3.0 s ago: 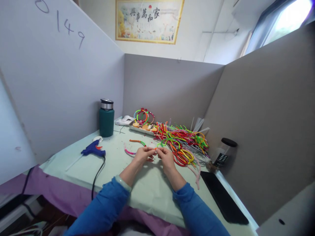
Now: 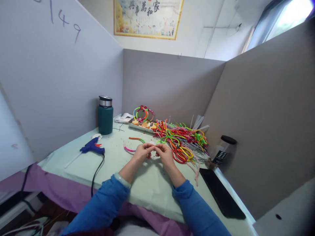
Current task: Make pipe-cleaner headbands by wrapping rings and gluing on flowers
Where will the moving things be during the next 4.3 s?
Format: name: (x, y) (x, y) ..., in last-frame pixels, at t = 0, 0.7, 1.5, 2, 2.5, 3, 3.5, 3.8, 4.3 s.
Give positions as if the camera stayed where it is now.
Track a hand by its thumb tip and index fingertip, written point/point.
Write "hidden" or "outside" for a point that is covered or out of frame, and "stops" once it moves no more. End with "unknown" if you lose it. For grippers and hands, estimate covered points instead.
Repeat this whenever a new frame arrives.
multicolored pipe-cleaner headband with pink flower: (136, 144) (136, 144) (136, 144) (136, 144) (136, 144) (136, 144) (136, 144) (139, 146) (147, 138)
small orange pipe-cleaner coil: (155, 147) (155, 149) (154, 149) (154, 149) (155, 149) (153, 153) (159, 148) (156, 151) (145, 147)
left hand: (156, 147)/(155, 148) (157, 148)/(154, 153) (158, 157)/(155, 160) (155, 147)/(153, 152) (156, 149)/(155, 151) (153, 152)/(152, 156) (137, 138)/(137, 139) (132, 151)/(134, 150) (144, 145)/(143, 146)
right hand: (155, 147)/(155, 147) (155, 147)/(157, 150) (157, 157)/(158, 153) (155, 149)/(156, 149) (156, 149)/(155, 150) (156, 153)/(153, 155) (161, 149)/(160, 151) (158, 151)/(158, 152) (147, 146)/(147, 149)

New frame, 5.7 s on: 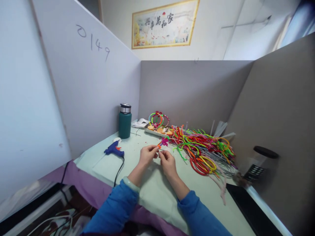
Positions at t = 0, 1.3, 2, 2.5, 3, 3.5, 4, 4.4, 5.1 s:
multicolored pipe-cleaner headband with pink flower: (163, 142) (127, 119) (103, 116) (101, 117) (102, 116) (101, 117) (101, 117) (101, 118) (104, 116)
small orange pipe-cleaner coil: (160, 151) (126, 129) (119, 137) (118, 139) (120, 132) (118, 139) (118, 139) (119, 139) (125, 131)
left hand: (160, 147)/(160, 148) (128, 130)/(129, 131) (101, 130)/(101, 129) (100, 131)/(100, 130) (101, 130)/(103, 129) (101, 131)/(102, 130) (101, 131)/(102, 130) (101, 132)/(101, 130) (104, 130)/(105, 129)
right hand: (160, 152)/(159, 155) (129, 128)/(128, 131) (121, 136)/(120, 138) (119, 137)/(118, 140) (120, 130)/(121, 134) (121, 136)/(120, 138) (120, 137)/(121, 140) (121, 137)/(122, 139) (124, 130)/(126, 134)

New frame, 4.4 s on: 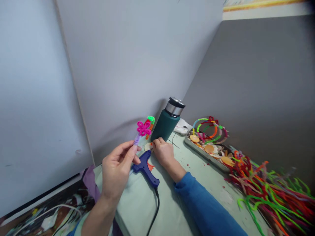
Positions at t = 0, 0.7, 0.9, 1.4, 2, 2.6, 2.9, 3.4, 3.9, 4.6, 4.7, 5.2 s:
multicolored pipe-cleaner headband with pink flower: (144, 129) (152, 132) (173, 140) (218, 155) (223, 158) (219, 155) (224, 158) (218, 155) (195, 141) (149, 131) stops
small orange pipe-cleaner coil: (151, 146) (170, 149) (186, 159) (215, 171) (217, 172) (213, 168) (217, 171) (213, 169) (190, 163) hidden hidden hidden
left hand: (136, 148)/(136, 142) (143, 152)/(144, 147) (163, 161)/(163, 154) (212, 172)/(205, 167) (219, 176)/(214, 172) (216, 171)/(208, 166) (215, 174)/(212, 172) (207, 170)/(206, 168) (184, 164)/(181, 156) (139, 152)/(136, 145) (138, 151)/(135, 144) (136, 149)/(134, 143)
right hand: (155, 144)/(155, 146) (171, 148)/(169, 155) (187, 160)/(185, 165) (223, 171)/(217, 176) (224, 173)/(220, 177) (224, 172)/(215, 174) (220, 173)/(214, 178) (216, 172)/(212, 174) (194, 165)/(189, 167) (153, 145)/(153, 147) (152, 146)/(152, 147) (148, 146)/(150, 145)

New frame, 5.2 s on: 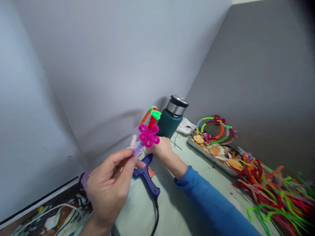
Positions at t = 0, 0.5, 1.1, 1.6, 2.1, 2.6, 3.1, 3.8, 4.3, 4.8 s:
multicolored pipe-cleaner headband with pink flower: (148, 135) (148, 134) (139, 127) (165, 132) (174, 137) (171, 137) (155, 132) (172, 127) (231, 152) (253, 167)
small orange pipe-cleaner coil: hidden hidden (166, 147) (172, 155) (178, 155) (199, 159) (211, 166) (207, 165) (241, 183) (252, 186)
round white glue pad: hidden hidden (161, 153) (167, 160) (170, 160) (162, 153) (152, 145) (163, 178) stops
left hand: (135, 158)/(132, 151) (134, 157)/(131, 150) (137, 153)/(133, 148) (167, 162)/(167, 158) (169, 159)/(168, 161) (160, 151)/(159, 153) (150, 144)/(148, 142) (164, 149)/(165, 145) (215, 181)/(211, 177) (237, 192)/(239, 192)
right hand: (150, 148)/(152, 147) (153, 141)/(153, 145) (170, 147)/(168, 150) (178, 156)/(174, 161) (185, 159)/(180, 162) (202, 158)/(197, 161) (210, 167)/(208, 174) (211, 165)/(207, 171) (253, 187)/(242, 190) (262, 188)/(253, 192)

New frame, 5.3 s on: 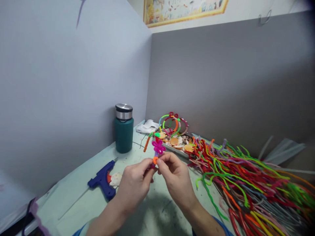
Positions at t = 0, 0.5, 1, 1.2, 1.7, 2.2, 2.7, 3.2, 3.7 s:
multicolored pipe-cleaner headband with pink flower: (157, 147) (155, 145) (159, 147) (159, 148) (158, 146) (155, 146) (156, 188) (146, 202) (146, 202)
small orange pipe-cleaner coil: (156, 160) (153, 156) (155, 158) (156, 159) (155, 160) (172, 163) (182, 165) (139, 180) (97, 192)
left hand: (155, 168)/(157, 171) (152, 163)/(155, 165) (152, 164)/(155, 167) (151, 165)/(156, 166) (155, 162)/(154, 157) (148, 161)/(149, 158) (145, 201)/(150, 208) (133, 190)/(137, 182) (97, 191)/(101, 196)
right hand: (158, 159)/(159, 164) (157, 157)/(156, 158) (156, 159)/(155, 164) (156, 158)/(156, 167) (156, 159)/(155, 158) (171, 159)/(169, 163) (188, 166)/(184, 167) (141, 178)/(142, 180) (114, 181)/(108, 184)

